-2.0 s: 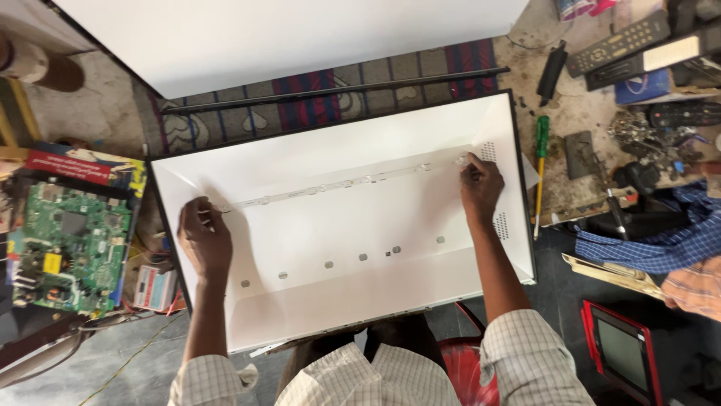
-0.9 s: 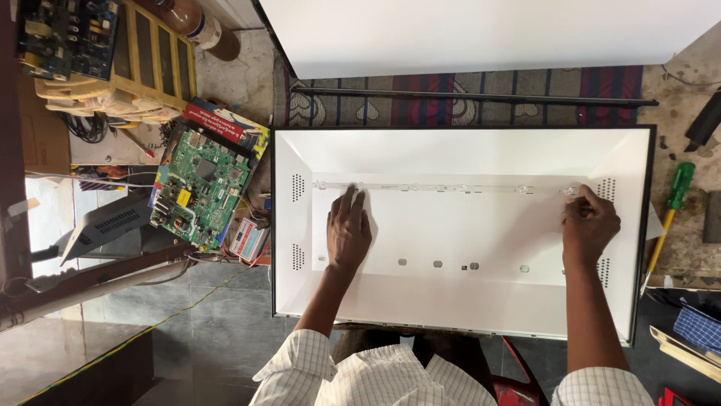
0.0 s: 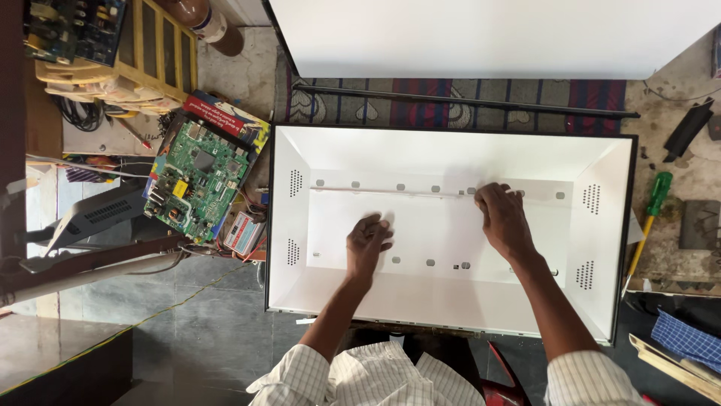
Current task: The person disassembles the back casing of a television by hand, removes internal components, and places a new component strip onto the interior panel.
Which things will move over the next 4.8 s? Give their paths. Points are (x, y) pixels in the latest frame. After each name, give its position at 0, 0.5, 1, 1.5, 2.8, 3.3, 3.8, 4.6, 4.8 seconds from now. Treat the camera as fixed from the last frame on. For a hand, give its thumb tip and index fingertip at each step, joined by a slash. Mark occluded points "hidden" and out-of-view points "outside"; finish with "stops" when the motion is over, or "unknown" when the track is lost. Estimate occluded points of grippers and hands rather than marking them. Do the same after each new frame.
long white LED backlight strip: (439, 194) (391, 271) (458, 309) (486, 350) (455, 309) (424, 239) (442, 200) (442, 191) (440, 192)
left hand: (384, 225)/(382, 220) (369, 233)/(385, 247) (469, 299)/(463, 317) (498, 340)/(491, 356) (455, 286)/(455, 325) (518, 240)/(494, 242) (521, 217)/(504, 211) (511, 208)/(508, 194) (459, 199)/(461, 184)
right hand: (483, 202)/(481, 203) (459, 282)/(459, 264) (478, 246)/(477, 230) (539, 271)/(522, 271) (562, 389)/(552, 381) (551, 342)/(548, 347) (602, 218)/(593, 224) (577, 230)/(566, 242) (568, 250)/(559, 264)

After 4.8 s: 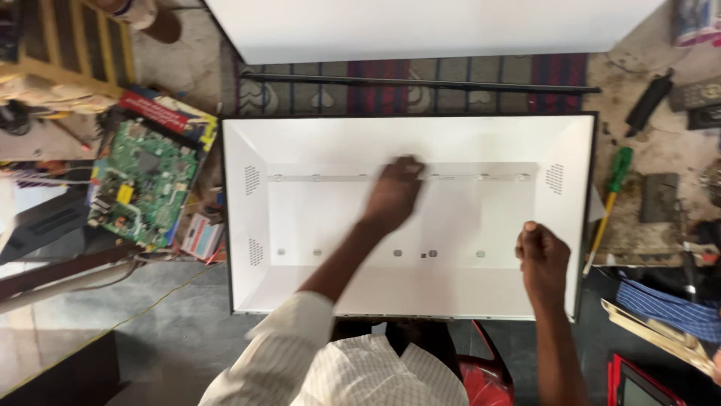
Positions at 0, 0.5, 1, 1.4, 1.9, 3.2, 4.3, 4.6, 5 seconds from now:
left hand: (420, 183)/(422, 168) (291, 188)/(290, 175) (288, 187)/(290, 180) (288, 184)/(290, 180) (290, 191)/(287, 177) (309, 204)/(291, 183) (313, 202)/(293, 181) (311, 203)/(292, 182) (340, 213)/(323, 188)
right hand: (528, 229)/(520, 243) (494, 381)/(477, 364) (518, 195)/(523, 184) (526, 189)/(529, 181) (525, 196)/(535, 182) (529, 196)/(532, 180) stops

